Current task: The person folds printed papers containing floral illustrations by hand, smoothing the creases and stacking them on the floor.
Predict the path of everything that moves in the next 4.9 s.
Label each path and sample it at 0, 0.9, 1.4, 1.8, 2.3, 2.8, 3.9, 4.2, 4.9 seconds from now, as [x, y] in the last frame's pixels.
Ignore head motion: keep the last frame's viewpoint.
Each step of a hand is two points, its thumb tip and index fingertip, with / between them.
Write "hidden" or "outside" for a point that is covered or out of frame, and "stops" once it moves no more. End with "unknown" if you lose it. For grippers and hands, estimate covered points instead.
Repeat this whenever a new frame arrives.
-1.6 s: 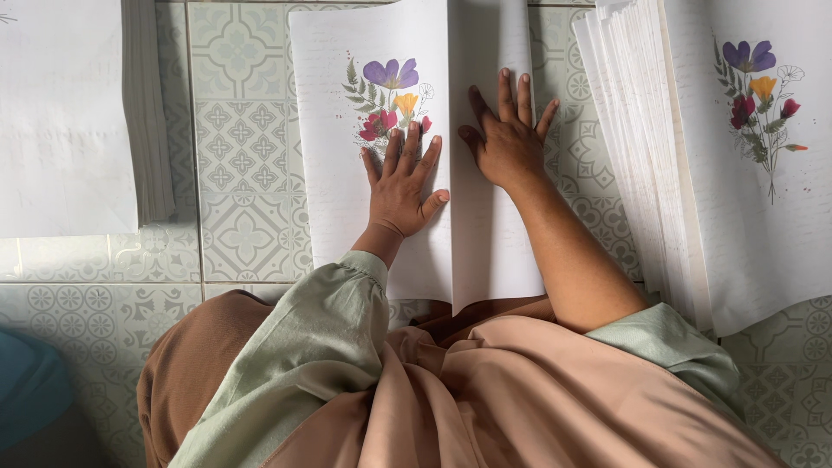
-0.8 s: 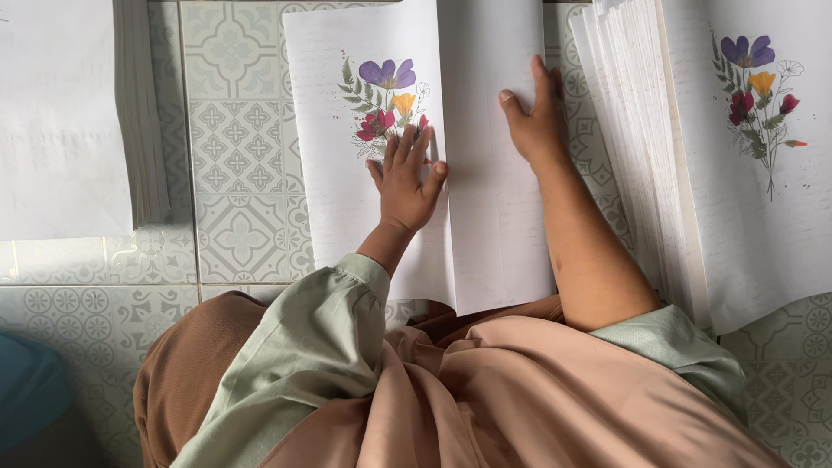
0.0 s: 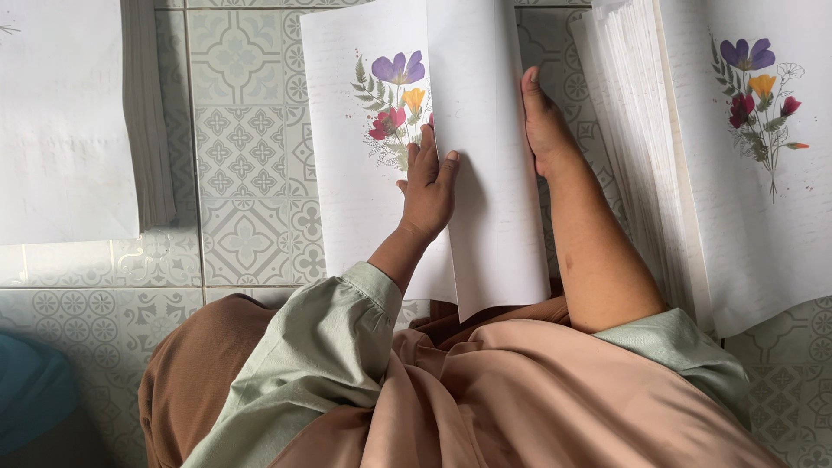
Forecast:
white paper sheet with floral print: [426, 153] [425, 148] [454, 144] [466, 149] [457, 145] [423, 142] [416, 140] stops
left hand: [452, 153]/[434, 123] [341, 160]/[306, 156] [380, 157]/[369, 128] [412, 162]/[391, 127] [365, 167]/[366, 136] [407, 161]/[387, 125] [436, 154]/[421, 128] [431, 150]/[413, 126] [441, 153]/[448, 138]
right hand: [533, 67]/[497, 80] [477, 115]/[467, 88] [483, 108]/[473, 81] [481, 110]/[469, 83] [485, 105]/[476, 81] [532, 78]/[539, 49] [476, 111]/[513, 69] [502, 89]/[535, 68] [502, 94]/[508, 77]

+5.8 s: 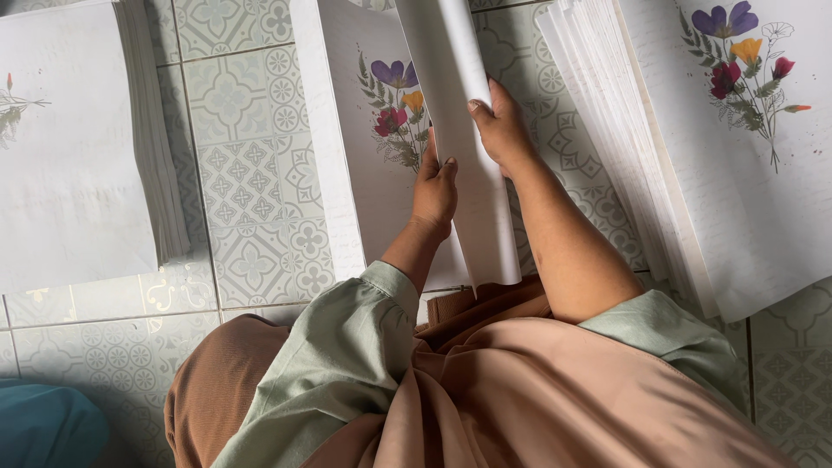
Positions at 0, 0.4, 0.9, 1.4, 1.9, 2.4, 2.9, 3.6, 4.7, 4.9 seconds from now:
left hand: [450, 164]/[435, 127] [468, 160]/[437, 128] [473, 180]/[463, 147] [338, 155]/[306, 127] [392, 165]/[371, 127] [348, 162]/[351, 157] [375, 164]/[353, 149] [381, 161]/[345, 131] [346, 160]/[340, 142] [346, 164]/[346, 165]
right hand: [473, 102]/[469, 72] [467, 96]/[476, 65] [472, 107]/[471, 99] [473, 108]/[470, 100] [463, 104]/[469, 91] [473, 102]/[500, 70] [456, 125]/[441, 63] [328, 129]/[329, 98] [336, 122]/[334, 83] [336, 121]/[336, 81]

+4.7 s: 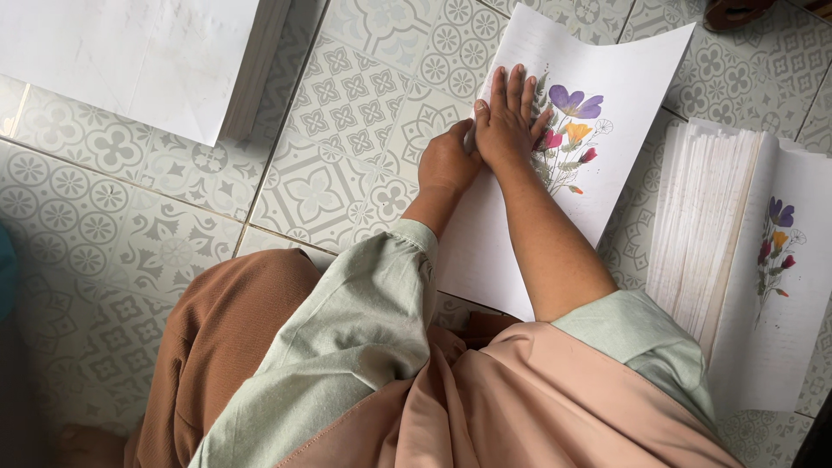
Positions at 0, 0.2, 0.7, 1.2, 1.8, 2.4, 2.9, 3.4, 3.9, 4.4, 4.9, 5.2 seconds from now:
white paper sheet with floral print: [553, 162] [553, 162] [547, 165] [541, 186] [538, 183] [539, 171] [540, 157] [544, 145] [544, 139] [542, 149] [531, 175] [515, 185]
left hand: [479, 146]/[470, 122] [472, 148]/[467, 148] [431, 210]/[441, 194] [439, 205]/[441, 186] [437, 206]/[440, 199] [460, 265]/[461, 214] [460, 268]/[464, 218] [461, 268]/[464, 218] [464, 266]/[474, 228] [459, 268]/[460, 215] [455, 254]/[459, 214] [438, 270]/[439, 225]
right hand: [482, 104]/[501, 67] [482, 102]/[503, 67] [487, 108]/[500, 77] [456, 211]/[467, 181] [456, 214]/[467, 180] [450, 197]/[467, 167] [453, 132]/[467, 93] [463, 63]/[476, 22] [478, 28]/outside [448, 107]/[479, 61] [444, 247]/[461, 215] [439, 315]/[437, 285]

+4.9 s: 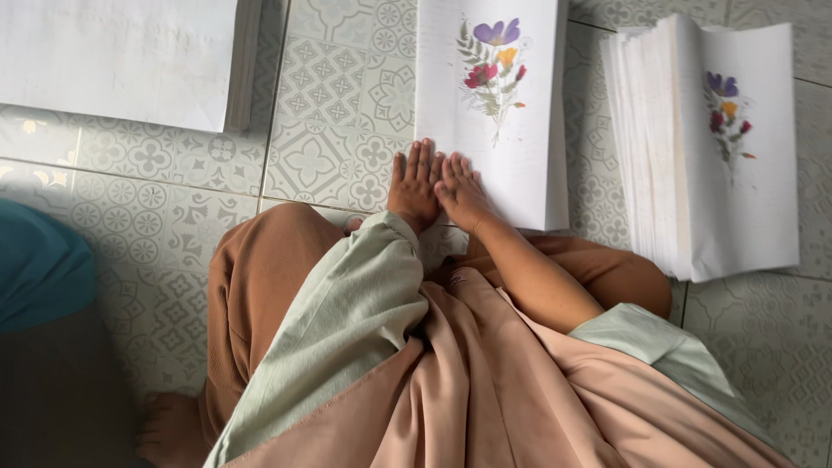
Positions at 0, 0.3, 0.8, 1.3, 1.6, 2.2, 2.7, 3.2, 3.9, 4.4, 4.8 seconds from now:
white paper sheet with floral print: [491, 101] [479, 112] [478, 123] [480, 117] [482, 113] [476, 116] [476, 114] [450, 105] [457, 95] [450, 95] [453, 101]
left hand: [446, 189]/[441, 154] [434, 205]/[426, 167] [417, 205]/[416, 178] [480, 161]/[480, 139] [489, 163]/[482, 142] [492, 173]/[495, 140] [515, 175]/[512, 134] [492, 142]/[467, 113] [520, 125]/[494, 93] [515, 136]/[502, 99] [502, 130]/[494, 99]
right hand: [434, 184]/[444, 158] [437, 226]/[432, 210] [534, 110]/[529, 103] [483, 130]/[503, 106] [484, 125]/[509, 102] [511, 30]/[519, 23] [515, 99]/[512, 107] [503, 164]/[502, 155] [525, 143]/[524, 140] [521, 154]/[522, 150] [520, 139]/[525, 140]

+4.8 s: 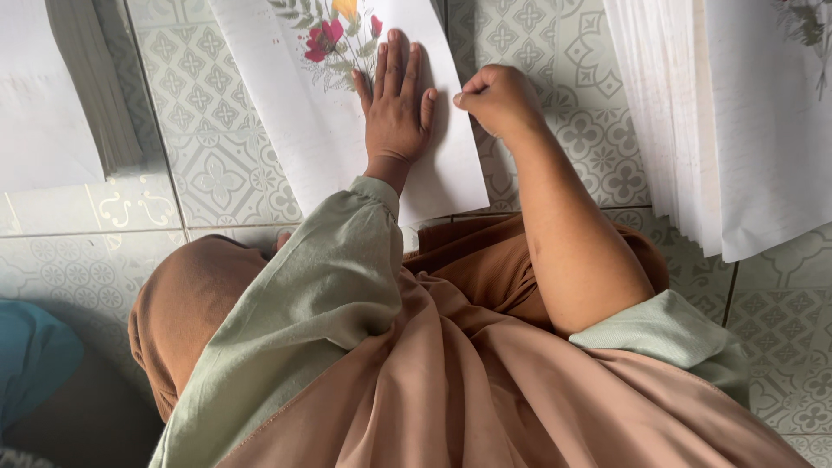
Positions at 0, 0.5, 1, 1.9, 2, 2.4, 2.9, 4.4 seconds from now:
white paper sheet with floral print: [351, 72] [353, 81] [355, 79] [387, 85] [384, 82] [389, 77] [385, 63] [378, 71]
left hand: [433, 89]/[415, 44] [445, 89]/[416, 41] [452, 104]/[432, 52] [471, 164]/[463, 104] [474, 181]/[465, 131] [477, 223]/[472, 175] [476, 213]/[470, 162] [474, 216]/[472, 165]
right hand: [455, 99]/[463, 99] [455, 105]/[464, 100] [460, 90]/[466, 92] [462, 61]/[484, 68] [461, 60]/[487, 67] [464, 56]/[487, 62] [442, 70]/outside [419, 124]/[485, 38]

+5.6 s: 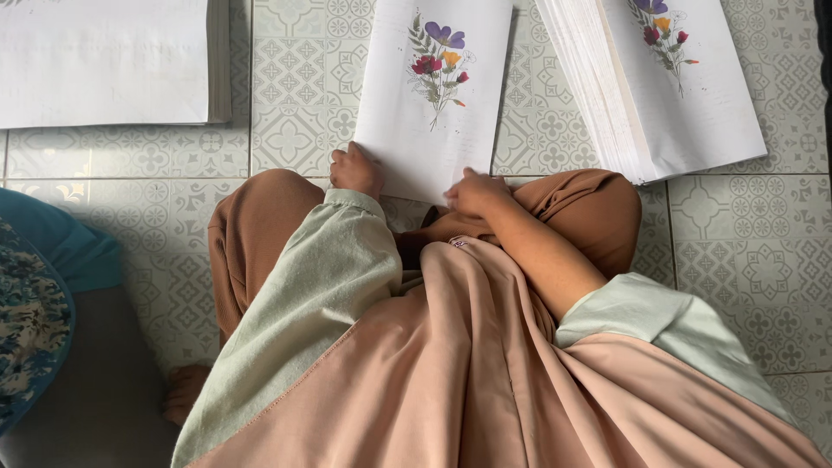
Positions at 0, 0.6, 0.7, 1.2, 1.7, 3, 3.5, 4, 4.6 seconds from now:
white paper sheet with floral print: [435, 85] [424, 77] [422, 72] [455, 65] [623, 23] [659, 36] stops
white paper sheet with floral print: [101, 55] [101, 55] [101, 55] [101, 55] [101, 55] [101, 55] [101, 55] [173, 66] [148, 66]
left hand: [372, 164]/[356, 154] [373, 154]/[354, 151] [373, 150]/[350, 146] [390, 144]/[382, 147] [576, 125]/[553, 125] [368, 74]/[355, 80] [226, 122]/[184, 96] [210, 123]/[202, 120] [203, 96]/[207, 95]
right hand: [448, 200]/[449, 197] [471, 154]/[490, 142] [470, 146]/[480, 133] [518, 118]/[522, 103] [735, 68]/[730, 51] [558, 64]/[561, 46] [303, 74]/[296, 60] [262, 108]/[258, 98] [285, 111]/[289, 113]

